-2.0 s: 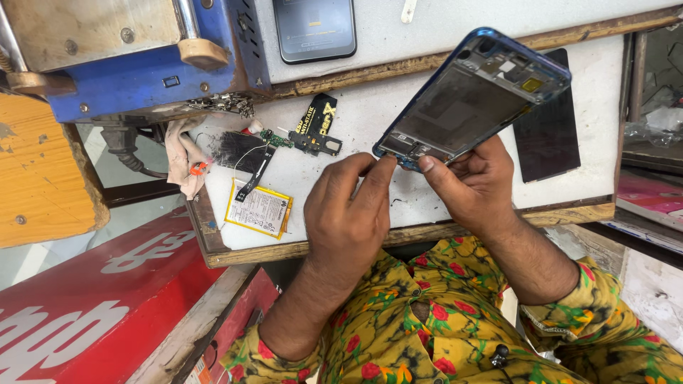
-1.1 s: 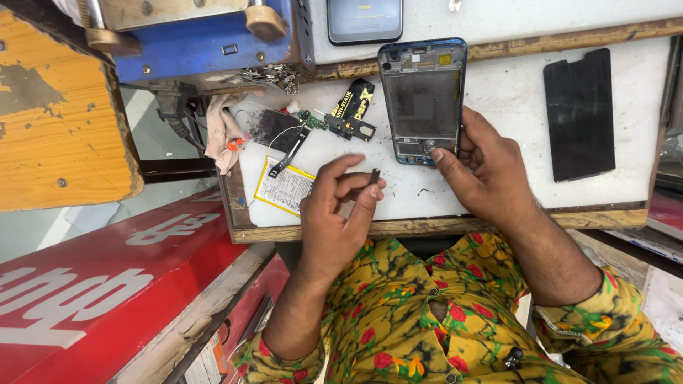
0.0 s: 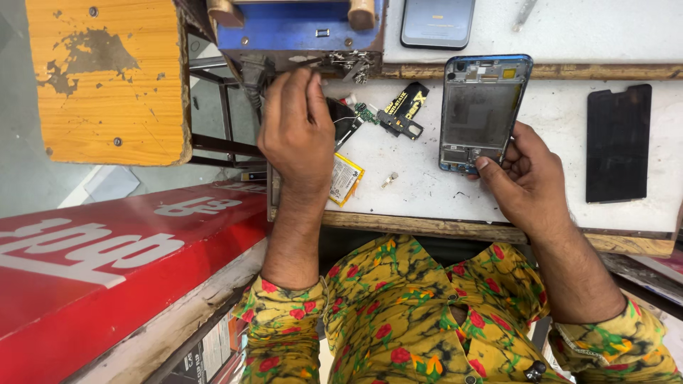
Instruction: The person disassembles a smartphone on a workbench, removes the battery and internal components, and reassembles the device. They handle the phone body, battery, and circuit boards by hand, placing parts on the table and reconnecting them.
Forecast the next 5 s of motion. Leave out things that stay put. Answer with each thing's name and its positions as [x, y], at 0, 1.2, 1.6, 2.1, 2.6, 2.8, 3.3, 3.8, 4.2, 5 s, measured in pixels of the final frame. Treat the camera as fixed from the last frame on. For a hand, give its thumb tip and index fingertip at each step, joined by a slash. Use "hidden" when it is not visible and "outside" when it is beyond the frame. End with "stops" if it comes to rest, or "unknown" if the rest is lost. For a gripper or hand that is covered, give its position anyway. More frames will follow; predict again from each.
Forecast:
blue phone chassis frame: [482, 113] [468, 110] [471, 109] [468, 111] [467, 111] [465, 111] [466, 111] stops
left hand: [317, 74]/[305, 67] [453, 168]/[459, 155] [455, 175]/[466, 158] [450, 174]/[461, 151] [449, 175]/[461, 150] [448, 176]/[460, 150] [447, 175]/[459, 150] [445, 165]/[452, 153] [449, 169]/[459, 151] [446, 172]/[461, 156]
right hand: [482, 161]/[490, 122] [480, 156]/[487, 125] [481, 156]/[489, 123] [478, 158]/[489, 121] [477, 158]/[489, 120] [477, 157]/[488, 119] [477, 158]/[487, 120] [468, 166]/[489, 123] stops

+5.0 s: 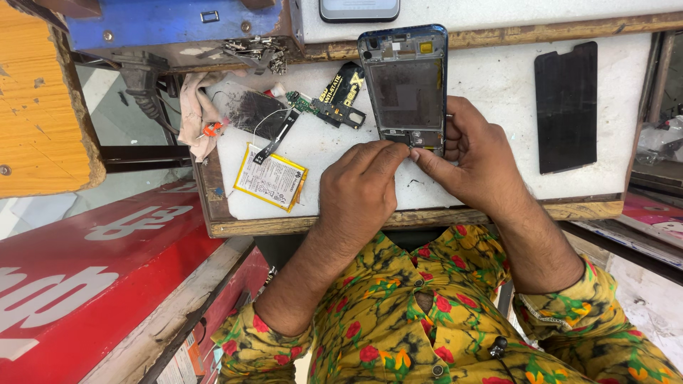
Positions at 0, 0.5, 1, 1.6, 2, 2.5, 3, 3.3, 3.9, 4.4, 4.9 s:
blue phone chassis frame: [406, 91] [407, 89] [404, 81] [446, 63] [386, 159] [375, 161] [411, 160] [433, 174] [441, 179] [434, 176] [445, 180]
left hand: [388, 162]/[400, 143] [400, 168]/[401, 152] [401, 164]/[402, 151] [344, 151]/[339, 144] [321, 155]/[313, 150] [343, 197]/[355, 192] [262, 186]/[258, 171] [236, 117]/[224, 112] [389, 278]/[385, 277] outside [411, 228]/[404, 192]
right hand: [415, 151]/[429, 103] [416, 151]/[426, 101] [427, 140]/[428, 101] [456, 127]/[457, 78] [430, 155]/[412, 132] [417, 138]/[398, 112] [421, 122]/[410, 110] [444, 133]/[433, 128] [452, 139]/[440, 135] [446, 141]/[436, 137] [474, 136]/[452, 122]

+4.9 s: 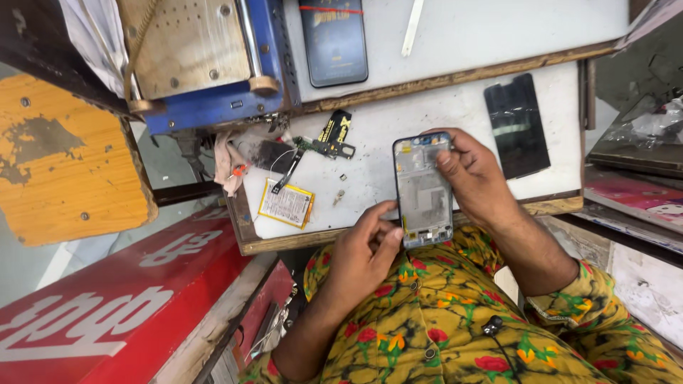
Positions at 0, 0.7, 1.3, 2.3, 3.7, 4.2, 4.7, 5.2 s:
blue phone chassis frame: [424, 190] [432, 172] [437, 175] [450, 181] [429, 163] [425, 167] [430, 161] [444, 163]
left hand: [399, 232]/[391, 203] [427, 229]/[420, 203] [430, 233]/[424, 209] [405, 209]/[407, 190] [410, 148]/[406, 144] [406, 146]/[402, 148] [405, 145]/[404, 140] [414, 147]/[414, 138]
right hand: [442, 152]/[425, 141] [448, 143]/[432, 115] [448, 152]/[434, 113] [462, 171]/[474, 123] [428, 173]/[437, 135] [424, 174]/[429, 140] [433, 164]/[445, 129] [445, 159]/[461, 121]

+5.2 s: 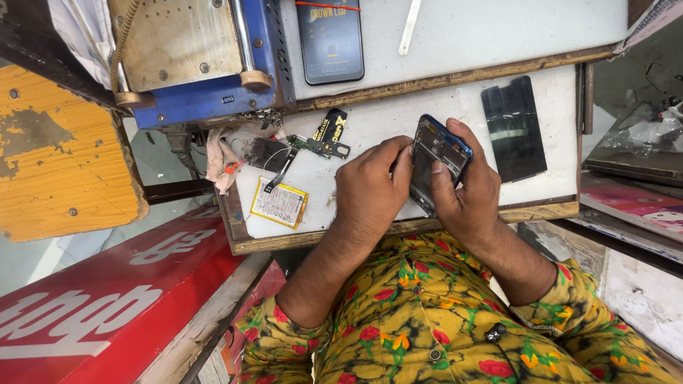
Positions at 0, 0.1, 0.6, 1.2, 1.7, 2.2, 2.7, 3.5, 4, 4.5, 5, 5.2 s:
blue phone chassis frame: [438, 165] [436, 166] [432, 162] [431, 166] [432, 164] [450, 166] [440, 167] [433, 181] [430, 181] [426, 179] [421, 182] [413, 185]
thin silver strip: hidden hidden hidden hidden hidden [343, 177] [358, 179] hidden hidden hidden hidden hidden
left hand: [408, 149]/[408, 140] [409, 148]/[407, 141] [414, 148]/[406, 140] [407, 150]/[403, 134] [405, 144]/[403, 140] [339, 188]/[346, 178] [353, 188]/[349, 177] [394, 186]/[396, 171] [399, 202]/[406, 184] [403, 203]/[406, 186] [386, 184]/[388, 168] [358, 186]/[356, 178]
right hand: [439, 161]/[456, 124] [438, 163]/[455, 125] [432, 164]/[447, 127] [433, 161]/[452, 124] [434, 161]/[451, 123] [457, 149]/[460, 111] [453, 164]/[458, 133] [467, 173]/[470, 134] [470, 182]/[474, 178] [468, 182]/[475, 179] [449, 176]/[455, 150] [445, 174]/[449, 142]

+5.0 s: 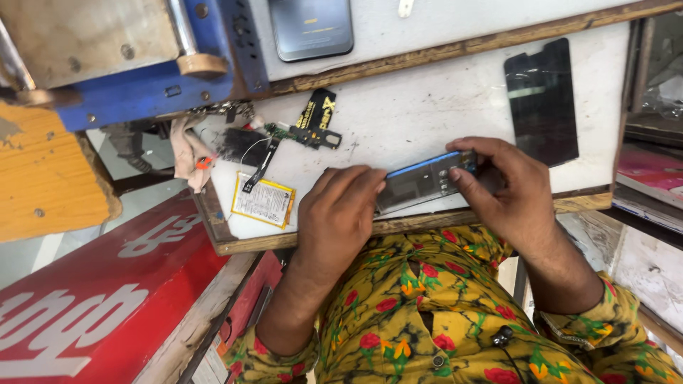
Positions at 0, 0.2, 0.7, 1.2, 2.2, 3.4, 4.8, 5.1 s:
blue phone chassis frame: [419, 182] [411, 181] [411, 180] [414, 188] [410, 186] [408, 166] [426, 140] [426, 141]
left hand: [377, 186]/[379, 169] [345, 189]/[342, 181] [240, 198]/[232, 192] [223, 172]/[209, 166] [190, 129]/[179, 130] [393, 243]/[396, 235] [375, 190]/[376, 177] [374, 193]/[376, 175]
right hand: [452, 172]/[460, 142] [448, 169]/[453, 132] [445, 162]/[451, 136] [458, 158]/[457, 143] [456, 150]/[455, 139] [452, 174]/[440, 141] [410, 177]/[420, 145] [410, 176]/[418, 149]

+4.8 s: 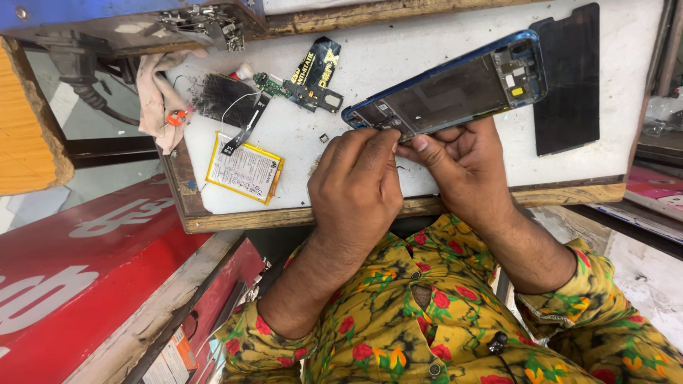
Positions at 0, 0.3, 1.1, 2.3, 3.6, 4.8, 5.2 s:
blue phone chassis frame: [448, 93] [448, 95] [457, 78] [451, 85] [458, 83] [443, 146] [433, 121]
left hand: [387, 146]/[391, 129] [386, 150]/[392, 128] [391, 143]/[392, 130] [385, 143]/[388, 129] [392, 147]/[391, 135] [397, 171]/[399, 161] [369, 148]/[361, 140]
right hand: [424, 138]/[437, 103] [424, 139]/[435, 109] [430, 135]/[446, 94] [424, 136]/[440, 99] [430, 135]/[445, 100] [469, 178]/[489, 147] [442, 112]/[457, 96]

